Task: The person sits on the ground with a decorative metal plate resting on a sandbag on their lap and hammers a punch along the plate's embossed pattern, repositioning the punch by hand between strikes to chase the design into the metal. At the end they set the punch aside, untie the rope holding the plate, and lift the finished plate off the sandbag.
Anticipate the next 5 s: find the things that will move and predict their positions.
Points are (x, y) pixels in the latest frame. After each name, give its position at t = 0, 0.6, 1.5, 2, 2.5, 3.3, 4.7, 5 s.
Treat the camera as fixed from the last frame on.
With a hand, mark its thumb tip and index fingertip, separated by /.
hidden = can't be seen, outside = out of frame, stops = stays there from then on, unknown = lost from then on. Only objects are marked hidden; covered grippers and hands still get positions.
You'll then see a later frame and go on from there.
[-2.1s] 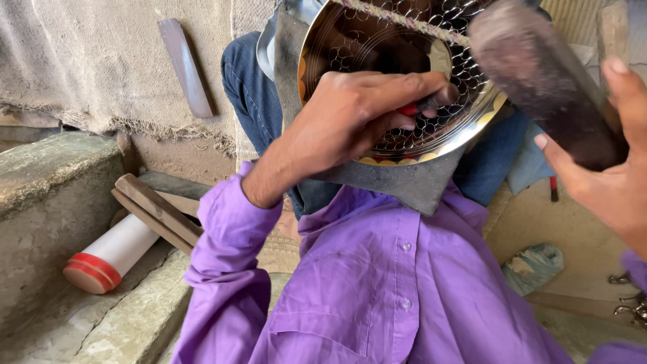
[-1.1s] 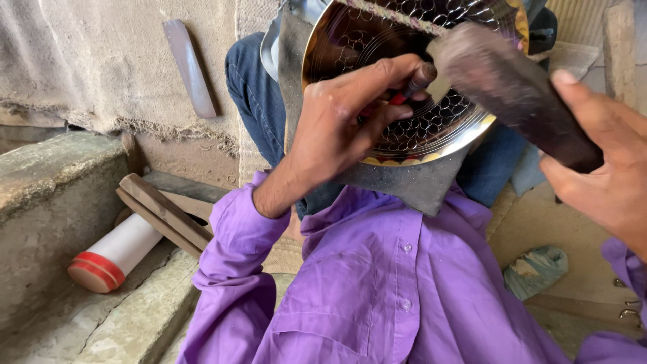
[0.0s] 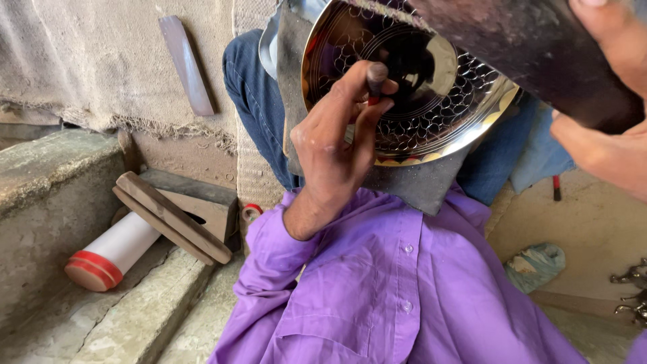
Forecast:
dark wooden mallet stick: (531, 51) (487, 43) (484, 68) (584, 156) (585, 176) (583, 116) (499, 56) (497, 87)
metal punch with red band: (375, 87) (354, 91) (377, 94) hidden hidden (403, 77) (369, 82) (395, 90)
left hand: (381, 99)/(372, 69) (376, 99)/(345, 75) (386, 102)/(375, 73) outside/(327, 357) outside/(313, 350) (398, 100)/(415, 45) (377, 100)/(370, 54) (387, 107)/(402, 62)
right hand: (559, 120)/(558, 30) (555, 94)/(522, 7) (569, 97)/(534, 20) (521, 135)/(597, 123) (513, 144)/(564, 138) (500, 174)/(548, 154) (557, 116)/(540, 31) (547, 153)/(556, 82)

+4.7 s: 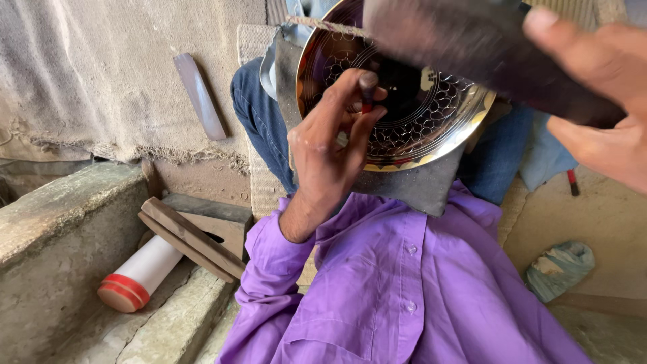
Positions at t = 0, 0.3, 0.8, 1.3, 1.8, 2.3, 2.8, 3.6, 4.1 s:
dark wooden mallet stick: (490, 59) (495, 88) (553, 96) (485, 159) (520, 136) (510, 113) (472, 71) (536, 56) (484, 134)
metal punch with red band: (367, 95) (392, 100) (408, 114) (423, 144) (412, 112) (412, 110) (363, 97) (363, 102) (412, 126)
left hand: (376, 111)/(364, 69) (387, 117)/(395, 74) (395, 131)/(421, 88) (389, 153)/(452, 131) (397, 132)/(425, 90) (392, 126)/(425, 82) (367, 111)/(363, 79) (370, 116)/(361, 86) (394, 141)/(430, 102)
right hand: (558, 110)/(526, 31) (556, 148)/(553, 77) (522, 175)/(558, 117) (479, 197)/(520, 167) (502, 186)/(572, 153) (515, 164)/(578, 109) (536, 133)/(516, 52) (553, 106)/(540, 46) (498, 185)/(536, 127)

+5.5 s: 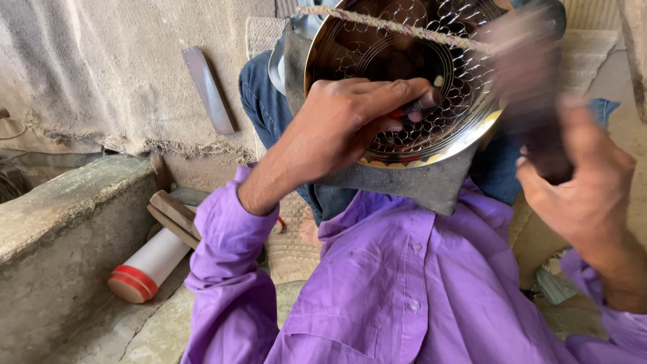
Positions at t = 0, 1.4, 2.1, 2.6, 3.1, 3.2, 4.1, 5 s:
dark wooden mallet stick: (534, 91) (537, 68) (490, 142) (495, 116) (518, 64) (472, 84) (485, 153) (551, 160)
metal punch with red band: (414, 105) (390, 100) (413, 120) (407, 106) (366, 97) (362, 108) (418, 137) (418, 133)
left hand: (386, 124)/(423, 80) (389, 120)/(391, 81) (391, 133)/(434, 93) (389, 123)/(421, 78) (374, 118)/(368, 75) (376, 116)/(365, 74) (398, 156)/(447, 123) (396, 143)/(448, 122)
right hand: (518, 161)/(571, 100) (563, 139)/(550, 54) (499, 189)/(537, 135) (530, 166)/(570, 102) (537, 134)/(529, 47) (539, 134)/(523, 54) (476, 196)/(524, 156) (476, 194)/(527, 167)

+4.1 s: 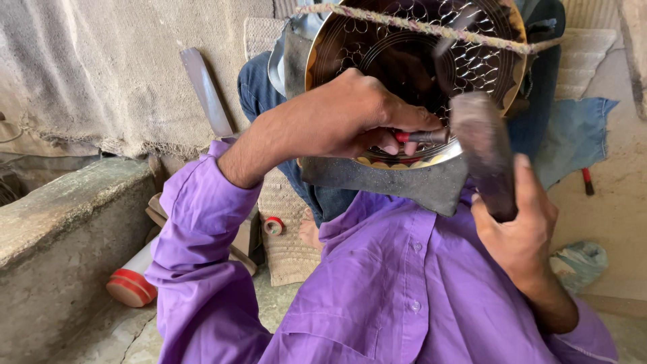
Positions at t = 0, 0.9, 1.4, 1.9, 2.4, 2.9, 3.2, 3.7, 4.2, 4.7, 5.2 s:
dark wooden mallet stick: (485, 152) (551, 159) (483, 99) (486, 52) (550, 102) (551, 91) (554, 90) (557, 90) (624, 80) (577, 17) (597, 12)
metal punch with red band: (419, 136) (418, 132) (395, 95) (316, 106) hidden hidden hidden hidden hidden (323, 7) (328, 89)
left hand: (399, 156)/(448, 122) (397, 143)/(449, 121) (377, 113)/(404, 70) (342, 117)/(312, 82) outside outside outside outside (327, 217)/(323, 188) (317, 27)/(302, 28) (334, 100)/(323, 102)
right hand: (477, 195)/(524, 155) (477, 193)/(528, 166) (526, 152)/(545, 86) (563, 100)/(539, 16) (505, 138)/(570, 90) (499, 132)/(563, 81) (500, 131)/(565, 82) (502, 131)/(566, 82) (525, 124)/(595, 79) (492, 70)/outside (506, 83)/(581, 20)

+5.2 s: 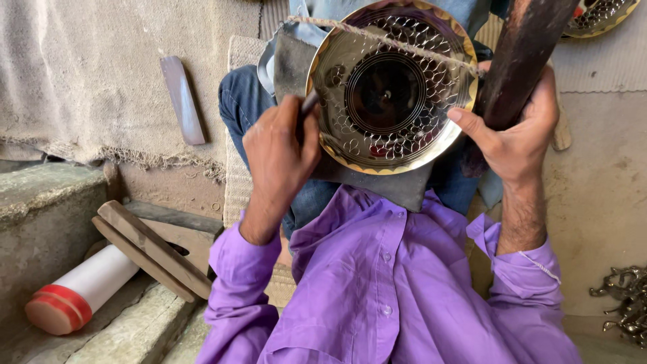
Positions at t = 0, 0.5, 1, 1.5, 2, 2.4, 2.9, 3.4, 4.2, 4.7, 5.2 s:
dark wooden mallet stick: (518, 61) (523, 34) (525, 49) (531, 45) (548, 40) (559, 118) (586, 83) (613, 69) (536, 87) (560, 112) (555, 111)
metal punch with red band: (306, 104) (321, 40) (307, 86) (323, 26) (315, 48) (403, 124) (409, 113) (411, 107) (440, 116) (452, 115) (450, 121)
decorative metal plate with gold rim: (390, 87) (388, 69) (387, 74) (385, 77) (390, 78) (392, 73) stops
left hand: (311, 114)/(301, 116) (320, 51)/(308, 53) (308, 94)/(301, 101) (341, 35)/(321, 25) (327, 51)/(312, 27) (391, 133)/(399, 110) (425, 131)/(417, 98) (424, 126)/(405, 86) (437, 140)/(444, 91) (448, 137)/(463, 92) (443, 138)/(466, 94)
right hand: (456, 111)/(507, 67) (463, 58)/outside (460, 77)/(522, 36) (454, 91)/(510, 55) (464, 85)/(532, 42) (458, 123)/(516, 101) (504, 148)/(554, 110) (550, 136)/(594, 92) (582, 150)/(573, 68) (553, 173)/(607, 112) (570, 169)/(596, 111)

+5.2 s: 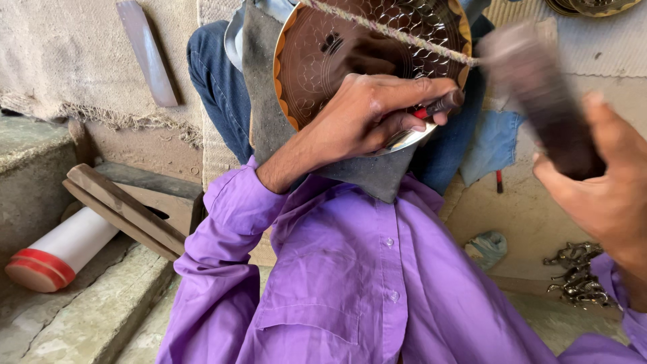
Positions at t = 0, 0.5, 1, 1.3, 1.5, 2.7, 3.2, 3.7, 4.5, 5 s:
dark wooden mallet stick: (544, 99) (556, 60) (492, 59) (508, 84) (512, 107) (567, 86) (478, 71) (517, 108) (572, 182) (486, 104)
metal punch with red band: (435, 107) (397, 93) (381, 100) (406, 105) (424, 113) (417, 106) (378, 105) (423, 113) (429, 134) (405, 109)
left hand: (426, 123)/(454, 80) (398, 112)/(394, 74) (395, 111)/(375, 77) (410, 118)/(411, 76) (419, 131)/(442, 81) (397, 124)/(422, 81) (386, 112)/(370, 75) (410, 134)/(434, 87) (416, 151)/(454, 118) (391, 124)/(416, 82)
right hand: (546, 160)/(583, 106) (554, 116)/(551, 40) (561, 91)/(504, 29) (576, 129)/(574, 58) (552, 159)/(581, 93) (529, 159)/(562, 82) (560, 112)/(518, 47) (535, 163)/(572, 95) (516, 178)/(564, 148) (517, 147)/(541, 106)

